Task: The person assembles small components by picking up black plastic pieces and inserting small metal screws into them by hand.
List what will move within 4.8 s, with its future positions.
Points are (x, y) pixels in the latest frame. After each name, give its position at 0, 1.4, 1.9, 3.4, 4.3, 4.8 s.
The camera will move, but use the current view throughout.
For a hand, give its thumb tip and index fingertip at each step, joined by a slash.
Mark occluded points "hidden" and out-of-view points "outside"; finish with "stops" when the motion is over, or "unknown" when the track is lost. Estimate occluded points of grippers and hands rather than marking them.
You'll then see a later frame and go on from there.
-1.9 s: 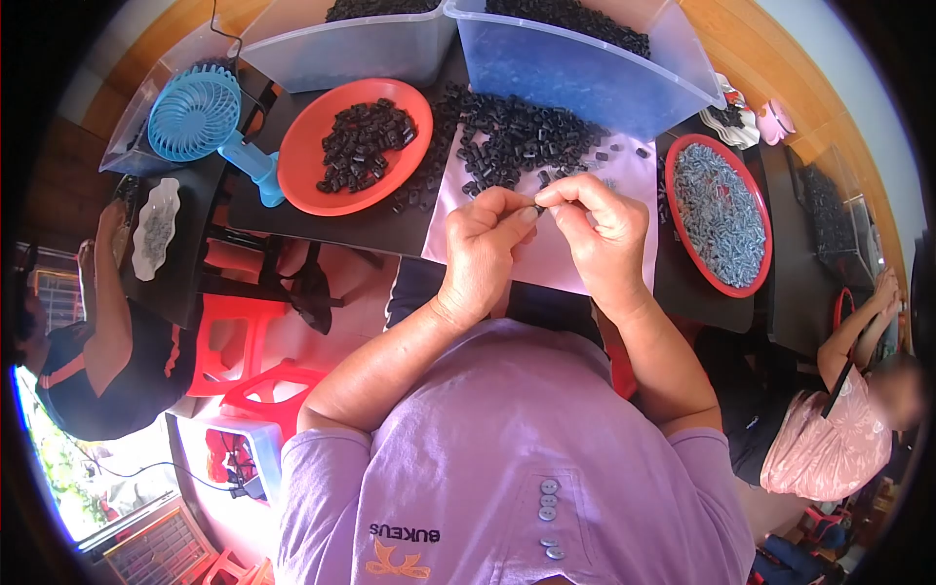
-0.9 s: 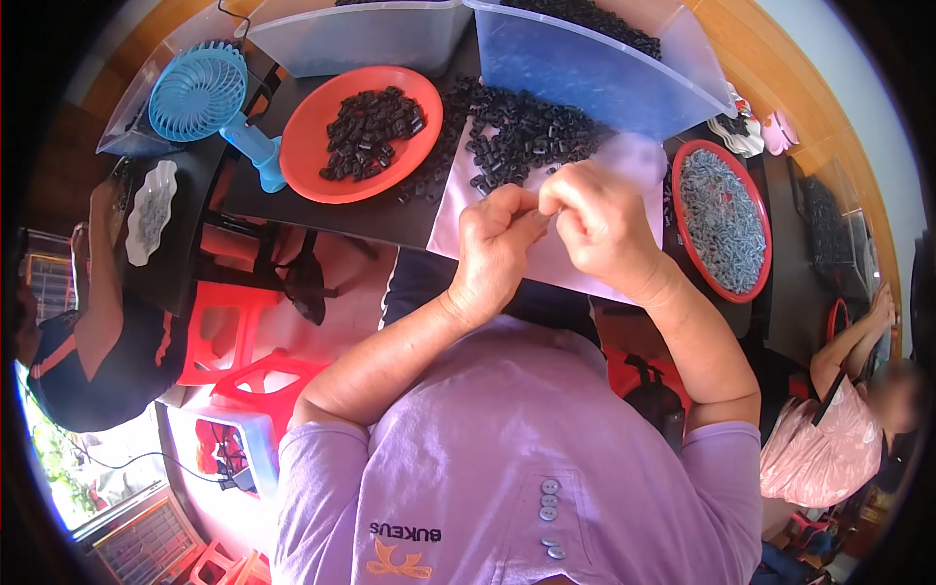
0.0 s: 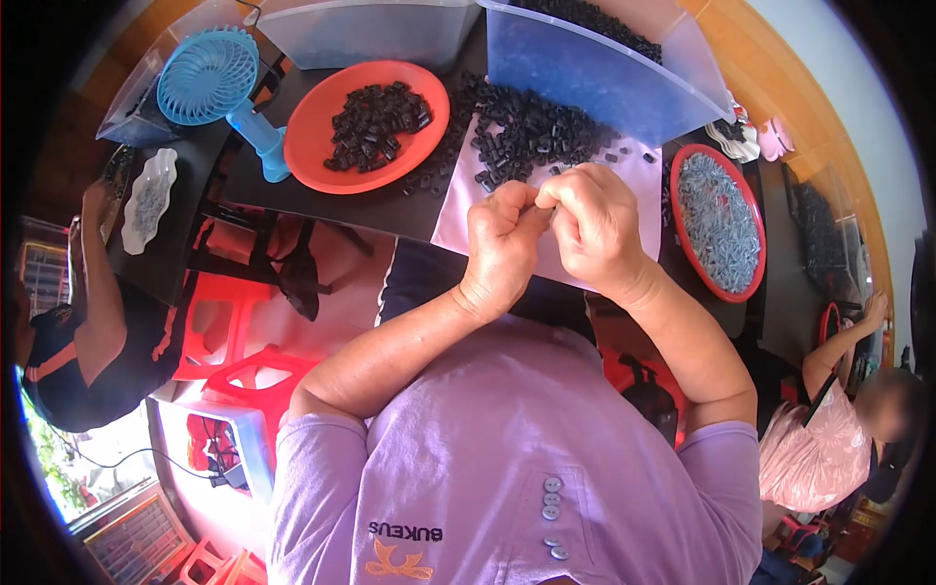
left hand: (544, 213)/(544, 215) (554, 175)/(565, 163) (502, 120)/(497, 108) (569, 181)/(587, 174) (616, 163)/(617, 175) (571, 194)/(557, 183)
right hand: (562, 210)/(552, 200) (653, 189)/(658, 181) (665, 195)/(670, 190) (660, 208)/(664, 202) (634, 194)/(642, 181) (622, 194)/(632, 187)

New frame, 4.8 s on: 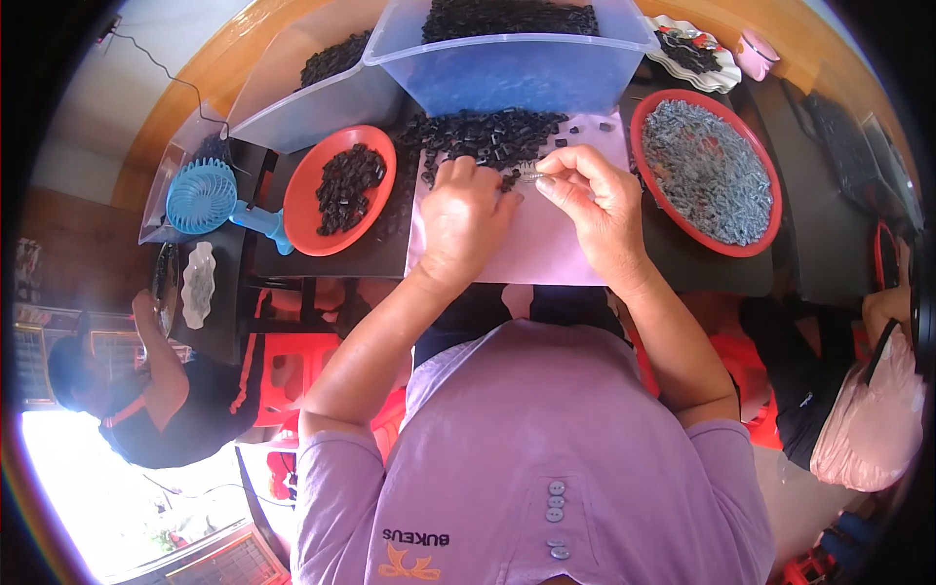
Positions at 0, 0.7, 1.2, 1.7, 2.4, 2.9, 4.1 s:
small black plastic piece: hidden (518, 200) (506, 210) (506, 220) (486, 228) (492, 226) (471, 188)
small metal screw: (531, 175) (524, 197) (508, 205) hidden hidden hidden hidden
left hand: (512, 196)/(494, 191) (507, 196)/(518, 198) (493, 206)/(510, 211) (496, 221)/(517, 222) (476, 231)/(493, 230) (484, 231)/(496, 227) (457, 196)/(474, 188)
right hand: (541, 181)/(547, 171) (533, 198)/(533, 195) (520, 208)/(518, 203) (511, 227)/(514, 215) (514, 135)/(505, 132) (525, 150)/(519, 149) (494, 172)/(479, 171)

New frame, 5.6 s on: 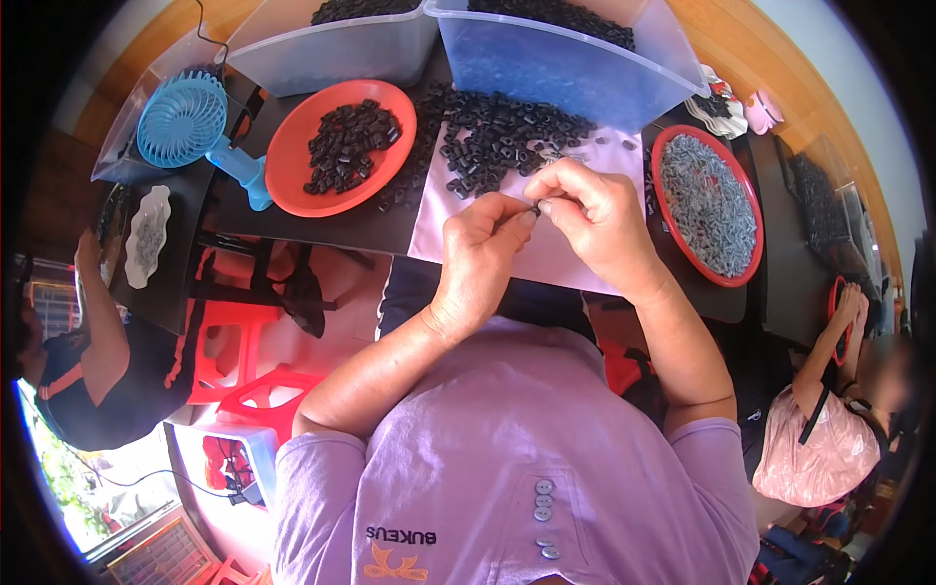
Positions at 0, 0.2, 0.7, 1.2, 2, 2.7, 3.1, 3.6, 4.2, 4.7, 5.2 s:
small black plastic piece: (535, 211) (539, 217) (540, 221) (536, 223) hidden hidden hidden hidden hidden (518, 215) (516, 223)
left hand: (528, 214)/(532, 217) (532, 218)/(538, 221) (533, 224)/(535, 228) (531, 224)/(537, 225) (522, 235)/(529, 239) (521, 228)/(525, 239) (525, 231)/(531, 238) (521, 233)/(528, 238) (499, 220)/(510, 208) (505, 211)/(517, 213) (505, 217)/(518, 218)
right hand: (554, 200)/(539, 191) (558, 206)/(544, 197) (559, 207)/(543, 202) (559, 209)/(545, 206) (518, 247)/(523, 243) (525, 235)/(522, 231) (525, 230)/(523, 225) (522, 246)/(511, 229) (497, 235)/(498, 206) (535, 216)/(517, 205) (538, 224)/(508, 207)

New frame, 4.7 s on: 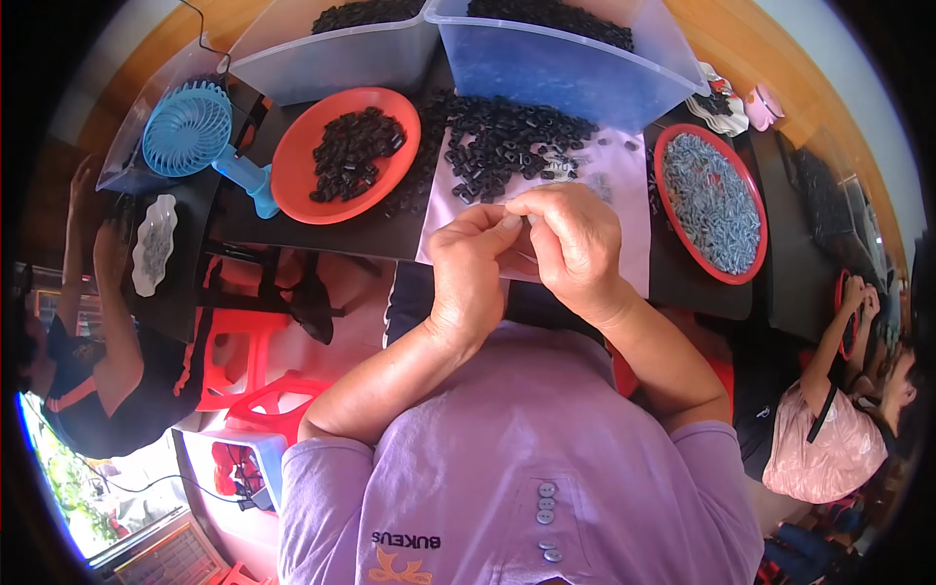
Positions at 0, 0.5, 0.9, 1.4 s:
left hand: (509, 214)/(522, 217) (509, 221)/(522, 222) (498, 222)/(511, 223) (515, 187)/(525, 176)
right hand: (539, 219)/(521, 208) (543, 227)/(512, 211) (522, 233)/(507, 204) (620, 186)/(621, 173)

